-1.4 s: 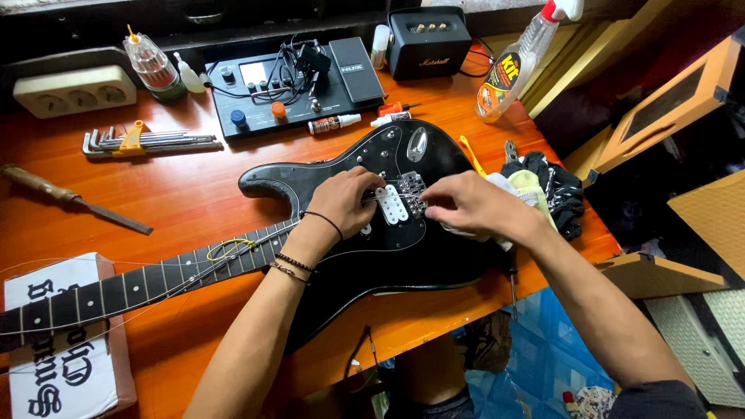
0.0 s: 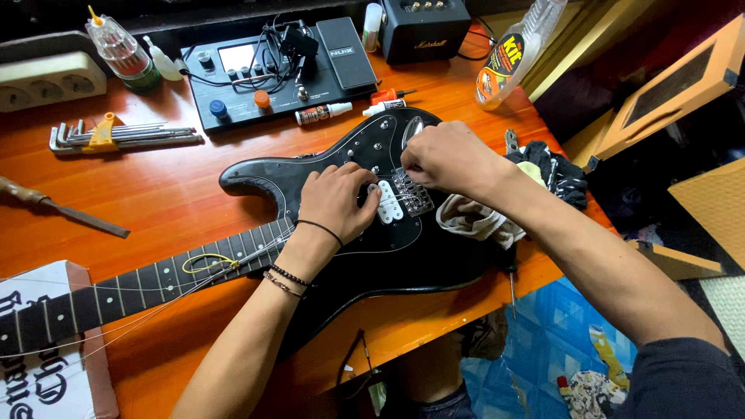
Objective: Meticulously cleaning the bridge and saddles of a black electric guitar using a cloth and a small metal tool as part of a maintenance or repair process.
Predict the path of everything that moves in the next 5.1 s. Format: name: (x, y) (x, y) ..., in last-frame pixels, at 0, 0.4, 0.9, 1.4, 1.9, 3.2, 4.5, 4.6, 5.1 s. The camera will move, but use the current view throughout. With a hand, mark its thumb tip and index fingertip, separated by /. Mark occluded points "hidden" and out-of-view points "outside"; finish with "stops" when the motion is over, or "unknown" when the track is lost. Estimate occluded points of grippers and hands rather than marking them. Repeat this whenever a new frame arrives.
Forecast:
thin metal guitar string: (404, 175) (403, 172) (404, 171) (403, 172) (406, 169) (410, 154) (413, 155) (417, 155) (410, 148)
right hand: (410, 167)/(416, 172) (412, 167)/(417, 171) (412, 168)/(419, 171) (411, 169)/(415, 172) (413, 162)/(411, 175) (414, 146)/(408, 151) (416, 147)/(414, 149) (419, 142)/(420, 149) (408, 139)/(407, 142)

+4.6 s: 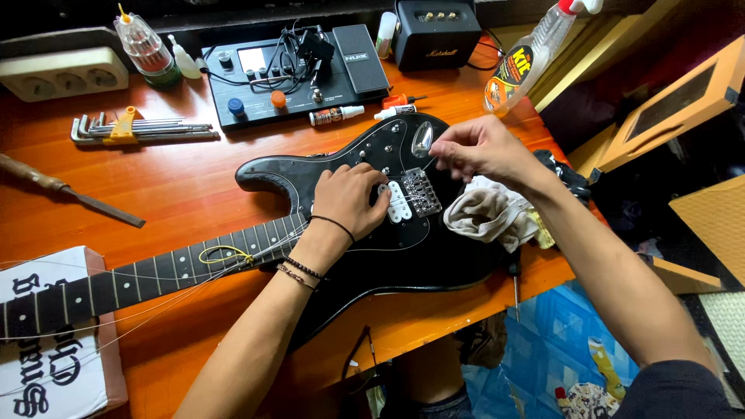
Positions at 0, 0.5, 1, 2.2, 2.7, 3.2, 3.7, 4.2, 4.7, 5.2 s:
thin metal guitar string: (427, 159) (421, 152) (426, 157) (425, 153) (424, 154) (417, 143) (367, 138) (372, 119) (313, 147) hidden
right hand: (432, 146)/(432, 153) (421, 143)/(420, 145) (432, 146)/(428, 152) (424, 141)/(426, 148) (426, 145)/(429, 169) (431, 132)/(424, 136) (442, 151)/(438, 145) (381, 117)/(375, 115) (324, 149)/(314, 147) (326, 126)/(319, 130)

